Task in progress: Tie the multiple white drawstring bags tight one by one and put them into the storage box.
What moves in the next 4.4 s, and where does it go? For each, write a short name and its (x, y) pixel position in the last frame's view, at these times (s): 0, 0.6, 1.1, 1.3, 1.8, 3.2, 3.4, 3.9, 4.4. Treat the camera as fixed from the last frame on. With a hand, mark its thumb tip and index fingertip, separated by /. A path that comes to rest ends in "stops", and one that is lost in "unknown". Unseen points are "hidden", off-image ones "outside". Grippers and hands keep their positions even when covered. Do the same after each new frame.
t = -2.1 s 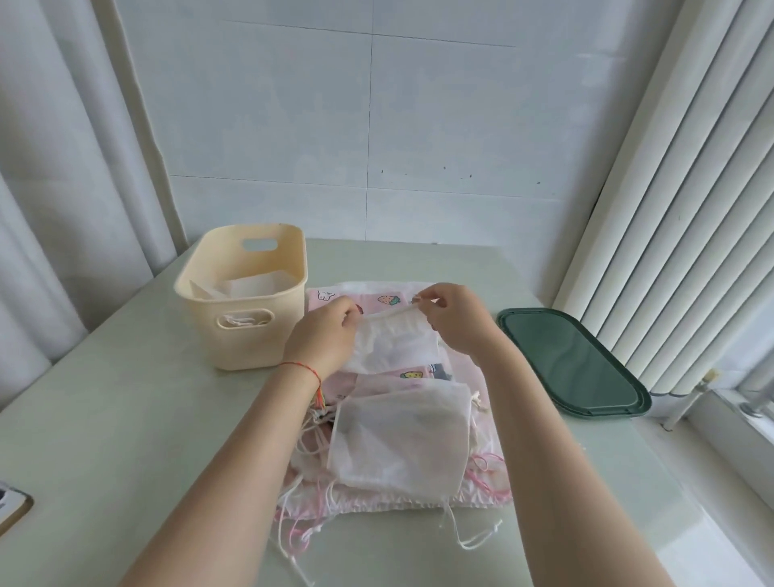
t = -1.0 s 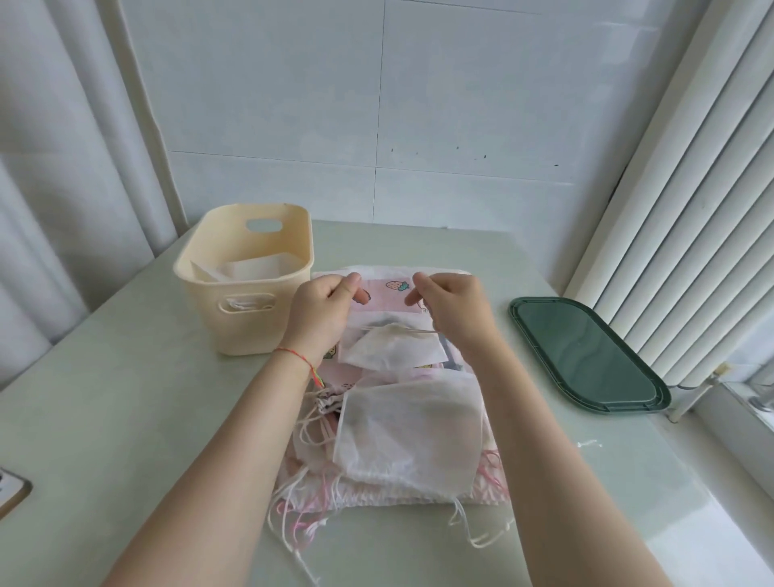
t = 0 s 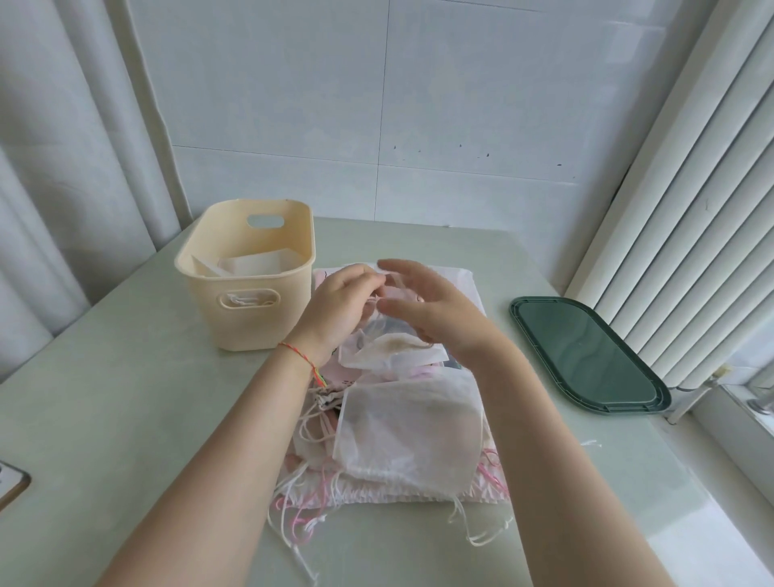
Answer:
left hand: (377, 276)/(383, 295) (377, 291)/(386, 307) (391, 302)/(394, 323) (398, 319)/(402, 347) (393, 304)/(401, 329) (394, 302)/(395, 292) (387, 302)/(386, 290) (391, 305)/(391, 298) (386, 301)/(383, 298)
right hand: (379, 299)/(378, 272) (409, 272)/(407, 276) (401, 307)/(411, 329) (399, 284)/(405, 309) (415, 308)/(389, 292) (403, 304)/(413, 293) (404, 304)/(405, 293) (397, 310)/(401, 292) (448, 293)/(426, 289)

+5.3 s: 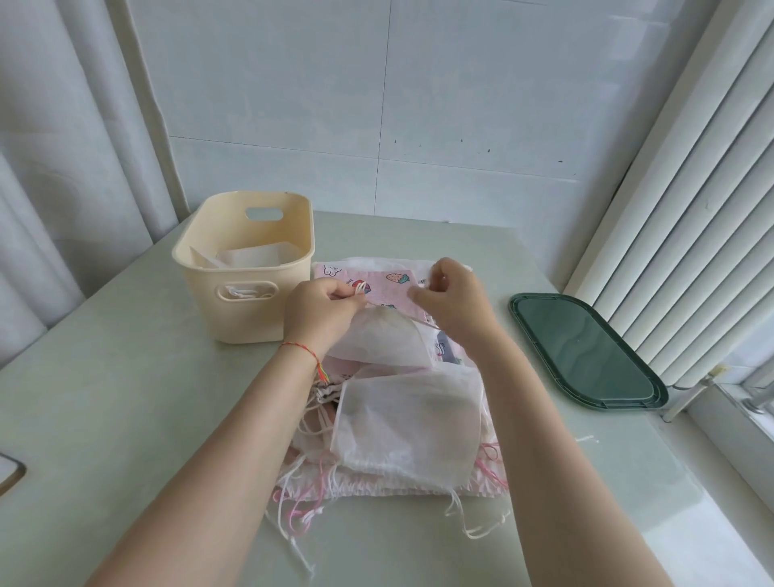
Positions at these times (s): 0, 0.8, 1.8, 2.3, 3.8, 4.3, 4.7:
white drawstring bag: (383, 338) (394, 323) (393, 341) (390, 344) stops
left hand: (366, 295)/(362, 295) (407, 303)/(369, 323) (383, 289)/(398, 293) (385, 287)/(384, 303) (391, 301)/(377, 302) (387, 304)/(388, 304) (392, 308)/(388, 311)
right hand: (412, 291)/(429, 292) (394, 296)/(410, 304) (390, 316)/(396, 312) (400, 311)/(401, 318) (394, 313)/(399, 305) (394, 300)/(392, 298) (404, 298)/(400, 305)

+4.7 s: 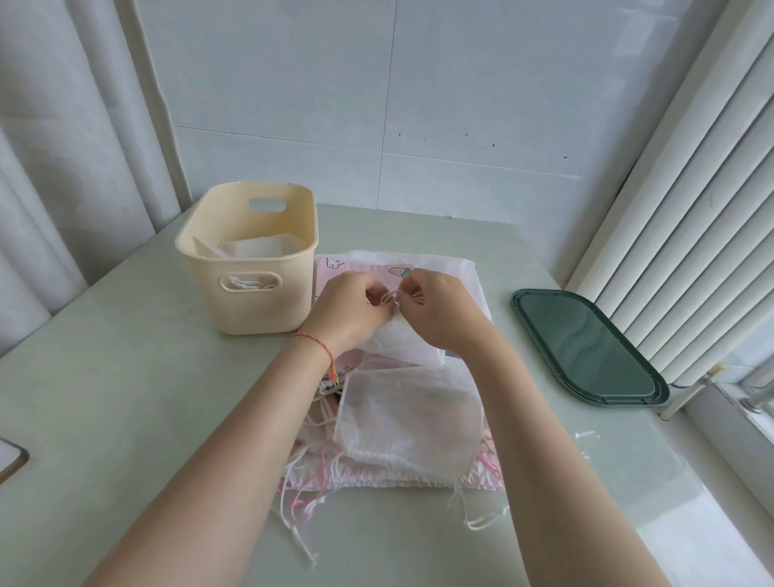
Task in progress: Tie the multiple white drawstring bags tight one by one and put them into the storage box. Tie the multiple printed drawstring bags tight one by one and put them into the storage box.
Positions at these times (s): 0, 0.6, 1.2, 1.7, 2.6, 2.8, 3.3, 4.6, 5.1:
white drawstring bag: (398, 340) (399, 334) (399, 331) (404, 334) (395, 337) (391, 294) (264, 169) (255, 245) (250, 243)
cream plastic storage box: (250, 260) (250, 260) (250, 260) (250, 260) (250, 260) (250, 260) (259, 259) (288, 231) (272, 260)
left hand: (395, 301)/(391, 305) (403, 298)/(397, 288) (390, 293)/(381, 303) (393, 304)/(392, 286) (378, 294)/(381, 293) (375, 233)/(382, 237) (188, 211)/(185, 217) (209, 197)/(215, 206) (213, 207)/(207, 198)
right hand: (407, 292)/(403, 299) (400, 294)/(398, 304) (412, 296)/(403, 296) (418, 281)/(407, 280) (404, 334)/(412, 314) (411, 285)/(427, 274) (303, 159)/(300, 169) (256, 204)/(262, 208) (331, 228)/(321, 226)

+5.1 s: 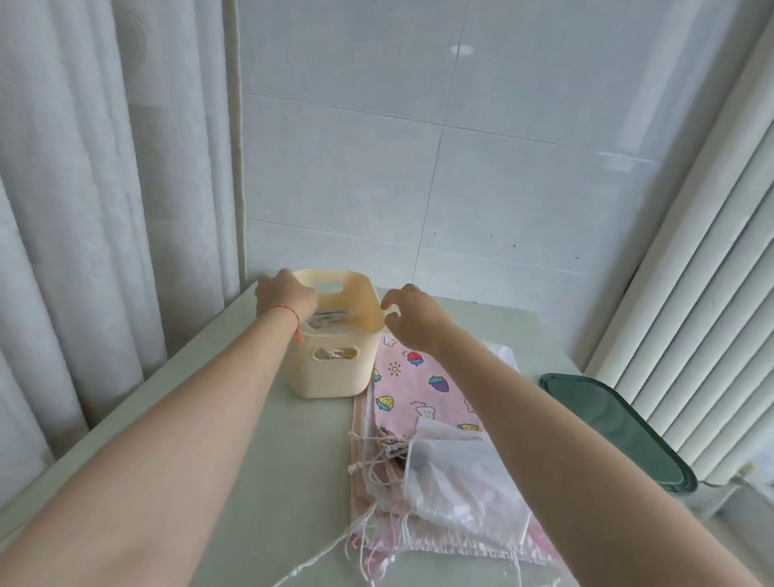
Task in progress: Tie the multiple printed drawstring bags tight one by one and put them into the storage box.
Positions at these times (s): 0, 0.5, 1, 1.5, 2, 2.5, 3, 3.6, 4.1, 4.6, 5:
white drawstring bag: (464, 487) (461, 477) (451, 395) (448, 406) (439, 400) (449, 409) (467, 426) (447, 422) (457, 438) (463, 426) (447, 426)
left hand: (300, 291)/(293, 283) (435, 388)/(432, 399) (409, 371)/(406, 360) (437, 443)/(422, 425) (387, 395)/(386, 396) (359, 381)/(349, 393) (434, 388)/(445, 408) (412, 383)/(406, 408) (456, 393)/(450, 437) (425, 403)/(432, 420) (407, 388)/(418, 400)
right hand: (395, 313)/(384, 310) (438, 443)/(469, 436) (465, 348)/(458, 329) (463, 437)/(476, 416) (493, 409)/(503, 436) (559, 402)/(566, 419) (500, 386)/(485, 406) (482, 409)/(480, 421) (458, 409)/(458, 414) (497, 386)/(508, 383) (461, 435)/(462, 434)

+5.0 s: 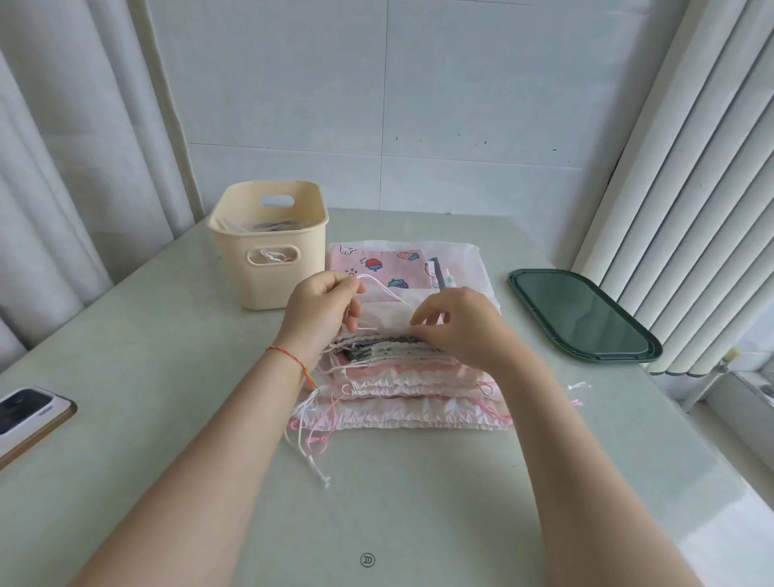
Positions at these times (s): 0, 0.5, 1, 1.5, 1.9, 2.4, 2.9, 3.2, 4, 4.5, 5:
white drawstring bag: (391, 313) (396, 307) (415, 316) (396, 316) (401, 313) (402, 314) (402, 312) (407, 310) (389, 321) (392, 312) (394, 309)
left hand: (350, 283)/(362, 294) (386, 270)/(394, 287) (406, 312)/(412, 330) (391, 288)/(395, 311) (382, 284)/(396, 296) (384, 283)/(397, 299) (374, 276)/(390, 287) (378, 285)/(388, 303) (377, 285)/(389, 299) (379, 287)/(390, 294) (363, 277)/(380, 282)
right hand: (410, 325)/(412, 324) (417, 312)/(414, 316) (407, 289)/(417, 313) (401, 302)/(403, 270) (428, 297)/(407, 295) (403, 309)/(402, 293) (416, 280)/(415, 290) (452, 278)/(444, 285) (381, 288)/(389, 255) (382, 309)/(401, 310) (405, 282)/(403, 309)

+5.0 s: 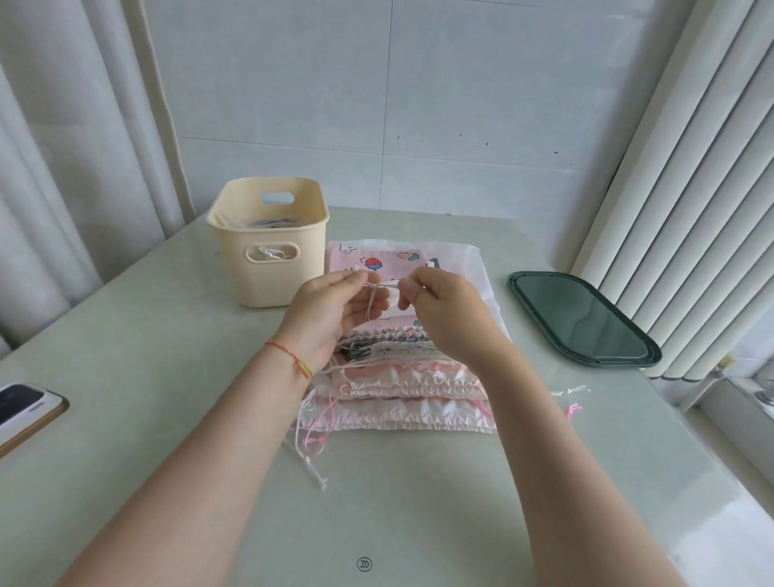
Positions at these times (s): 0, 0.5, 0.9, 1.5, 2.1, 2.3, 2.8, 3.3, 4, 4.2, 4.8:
white drawstring bag: (394, 309) (395, 313) (388, 313) (390, 319) (392, 319) (389, 320) (380, 319) (399, 321) (395, 316) (386, 320) (383, 323)
left hand: (364, 276)/(380, 282) (386, 307)/(387, 291) (377, 294)/(382, 286) (386, 299)/(386, 288) (379, 287)/(384, 293) (386, 284)/(389, 292) (376, 279)/(384, 286) (369, 282)/(375, 290) (390, 303)/(382, 282) (389, 301)/(383, 284) (382, 302)/(387, 290)
right hand: (406, 282)/(404, 309) (400, 286)/(394, 300) (401, 301)/(397, 284) (387, 302)/(391, 273) (405, 309)/(397, 282) (397, 306)/(398, 286) (386, 325)/(394, 319) (421, 297)/(415, 310) (410, 296)/(397, 296) (391, 305)/(393, 307) (390, 310)/(386, 306)

